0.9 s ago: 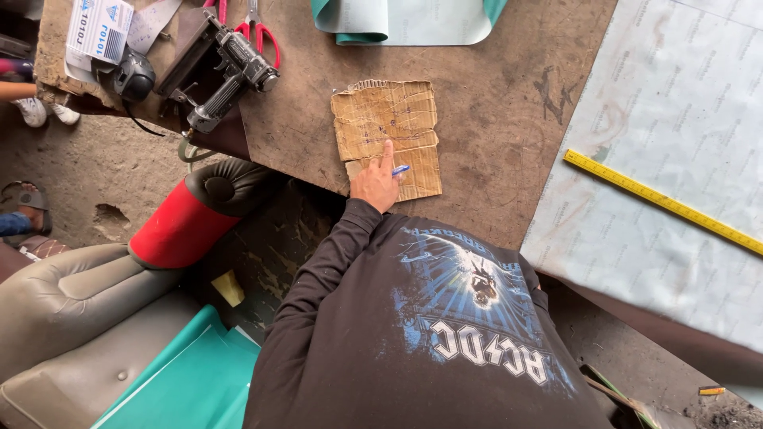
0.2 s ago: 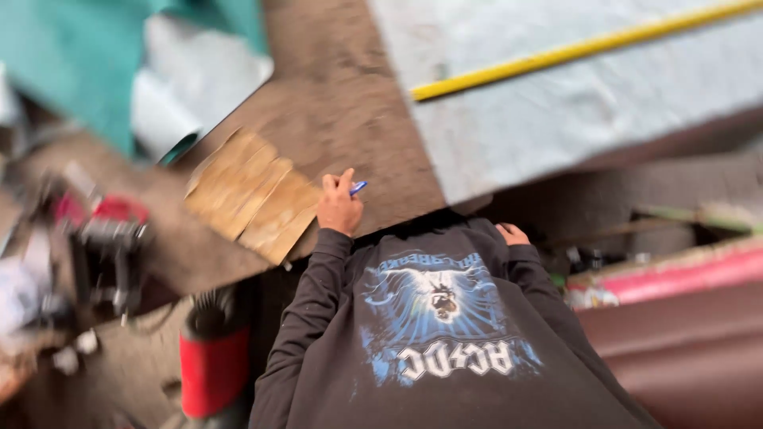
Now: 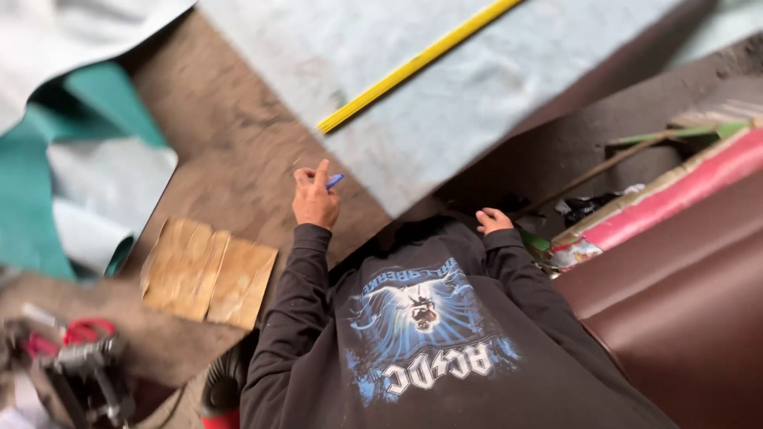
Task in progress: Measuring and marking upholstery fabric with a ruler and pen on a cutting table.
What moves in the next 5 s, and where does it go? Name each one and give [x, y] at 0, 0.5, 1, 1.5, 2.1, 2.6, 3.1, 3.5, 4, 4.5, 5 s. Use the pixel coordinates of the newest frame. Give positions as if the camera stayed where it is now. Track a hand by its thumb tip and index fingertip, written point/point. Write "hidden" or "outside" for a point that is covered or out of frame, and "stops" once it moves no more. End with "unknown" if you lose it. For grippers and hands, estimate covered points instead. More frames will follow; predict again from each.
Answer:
long yellow ruler: [471, 26] [492, 20] [500, 49] [527, 56] [549, 57] [555, 48] [528, 28] outside outside outside outside
blue pen: [334, 181] [355, 139] [381, 176] [381, 186] [385, 201] [397, 175] [355, 177] [336, 160] [297, 106] [300, 96] [302, 94]
left hand: [327, 183]/[323, 162] [360, 143]/[352, 135] [377, 184]/[379, 173] [391, 187]/[376, 186] [397, 193]/[380, 199] [416, 177]/[390, 176] [365, 174]/[355, 180] [341, 156]/[332, 160] [300, 105]/[287, 105] [300, 101]/[277, 90] [301, 99]/[278, 90]
right hand: [474, 210]/[480, 207] [522, 136]/[538, 124] [487, 72]/[504, 41] [500, 83]/[529, 47] [505, 94]/[535, 59] [505, 96]/[533, 56] [483, 68]/[522, 29] [458, 31]/outside outside outside outside

